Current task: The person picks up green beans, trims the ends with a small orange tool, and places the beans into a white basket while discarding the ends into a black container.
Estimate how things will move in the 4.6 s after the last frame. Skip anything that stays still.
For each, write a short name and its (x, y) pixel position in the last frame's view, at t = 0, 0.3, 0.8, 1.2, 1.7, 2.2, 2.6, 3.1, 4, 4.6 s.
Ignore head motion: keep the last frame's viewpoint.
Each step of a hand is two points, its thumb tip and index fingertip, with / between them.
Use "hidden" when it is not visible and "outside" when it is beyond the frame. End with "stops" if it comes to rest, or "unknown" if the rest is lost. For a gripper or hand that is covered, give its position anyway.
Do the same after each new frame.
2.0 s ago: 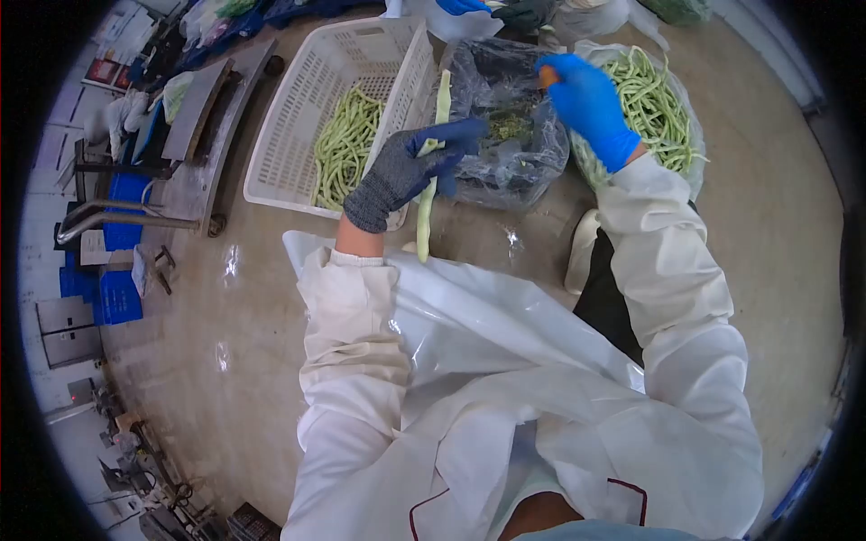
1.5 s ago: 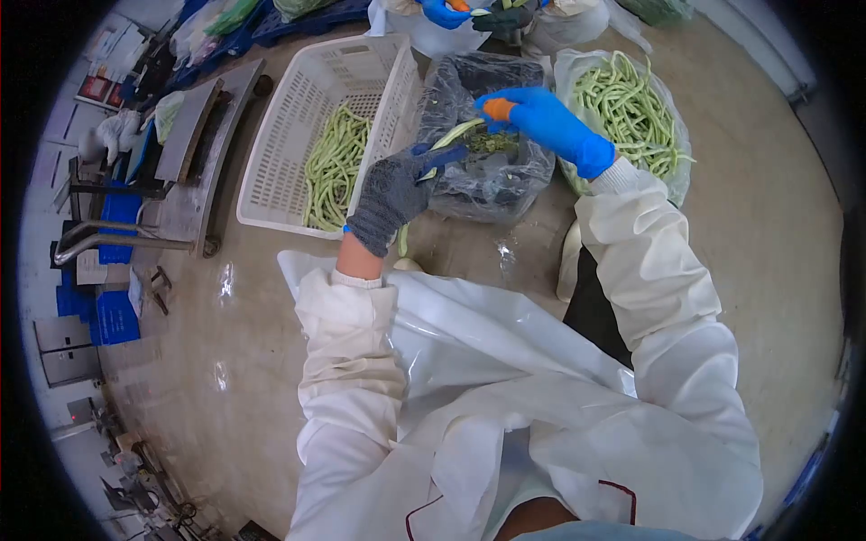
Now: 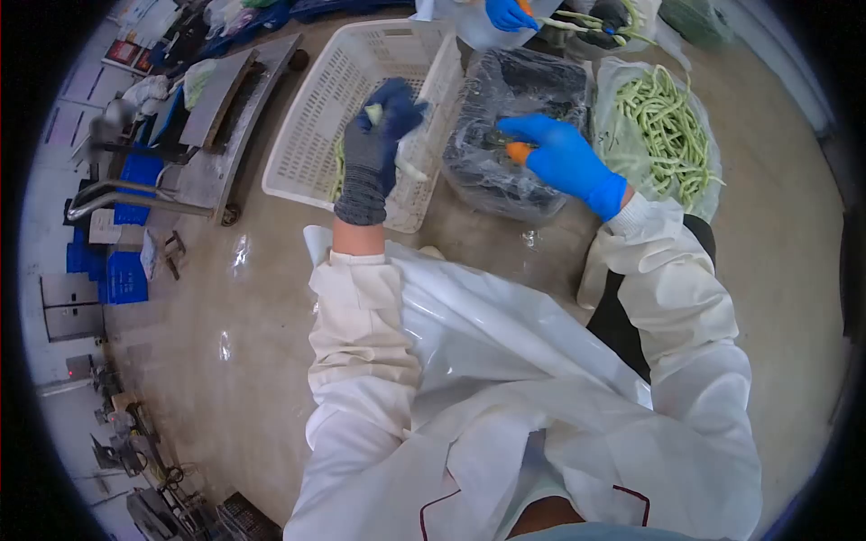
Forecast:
pale green bean: (392, 146) (481, 147) (485, 156) (494, 132) (494, 144) (498, 136) (484, 124) (499, 141) (416, 116) (489, 127)
small orange trimming tool: (518, 153) (511, 156) (508, 166) (533, 122) (522, 154) (519, 141) (548, 116) (522, 154) (555, 114) (524, 135)
left hand: (401, 101)/(402, 85) (498, 162)/(488, 159) (493, 171)/(482, 154) (501, 150)/(494, 134) (502, 160)/(496, 146) (500, 153)/(498, 147) (479, 142)/(485, 126) (498, 153)/(496, 133) (406, 99)/(422, 83) (492, 143)/(488, 124)
right hand: (514, 151)/(504, 128) (506, 151)/(488, 131) (501, 163)/(491, 149) (528, 120)/(515, 102) (517, 152)/(498, 131) (514, 142)/(507, 123) (546, 101)/(537, 85) (515, 149)/(500, 133) (552, 115)/(549, 102) (516, 130)/(506, 113)

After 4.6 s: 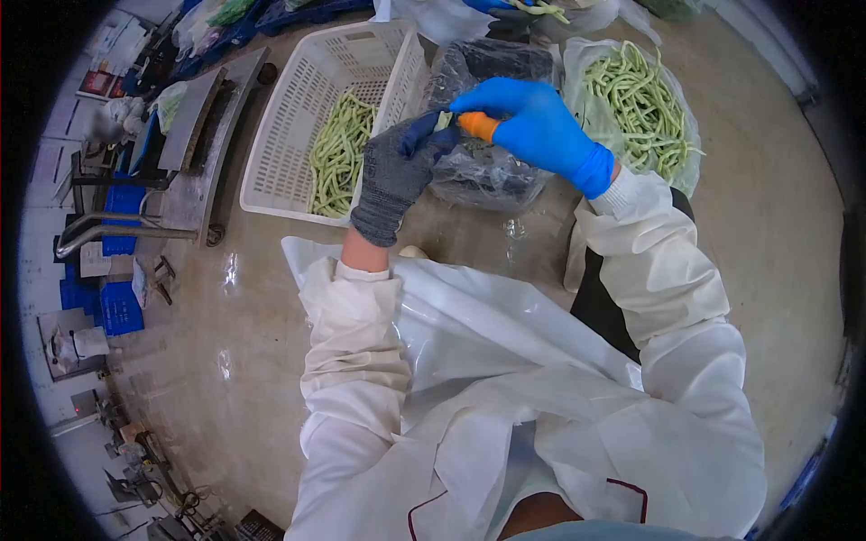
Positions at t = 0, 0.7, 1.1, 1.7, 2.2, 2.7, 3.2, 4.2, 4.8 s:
pale green bean: (442, 122) (417, 128) (445, 146) (416, 134) (456, 146) (446, 137) (392, 123) (422, 123) (431, 141)
small orange trimming tool: (478, 126) (528, 104) (482, 114) (504, 123) (475, 133) (475, 131) (505, 122) (474, 147) (532, 98)
left hand: (448, 137)/(444, 118) (405, 111)/(425, 92) (425, 119)/(452, 114) (393, 105)/(427, 95) (435, 124)/(448, 115) (423, 117)/(442, 107) (358, 104)/(391, 90) (384, 102)/(417, 91) (410, 117)/(436, 108)
right hand: (469, 122)/(458, 106) (524, 81)/(515, 56) (480, 109)/(461, 80) (498, 129)/(479, 110) (476, 127)/(465, 118) (474, 123)/(459, 104) (501, 115)/(492, 105) (470, 144)/(458, 131) (531, 71)/(522, 42)

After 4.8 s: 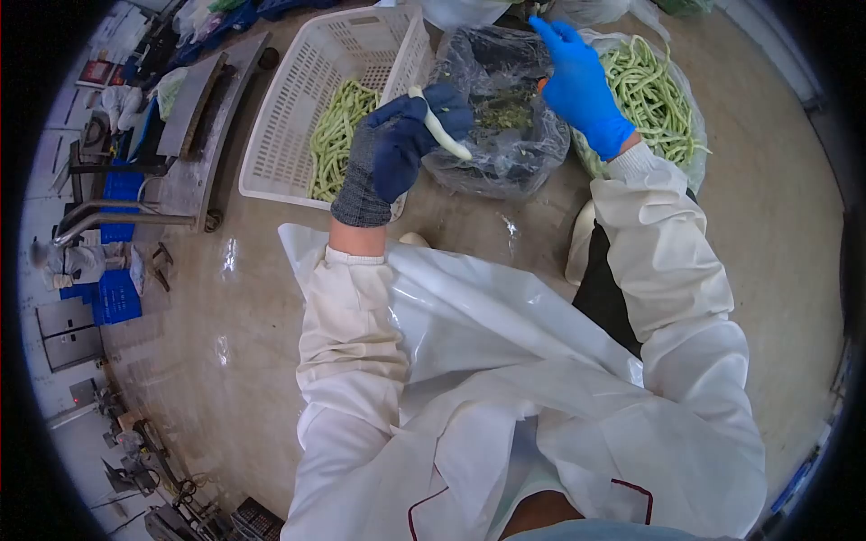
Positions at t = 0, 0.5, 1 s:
pale green bean: (436, 127) (428, 102) (456, 113)
small orange trimming tool: (541, 87) (492, 116) (509, 92)
left hand: (414, 102)/(442, 93) (393, 93)/(417, 68) (441, 133)/(444, 110)
right hand: (541, 60)/(533, 29) (490, 118)/(477, 119) (501, 85)/(487, 85)

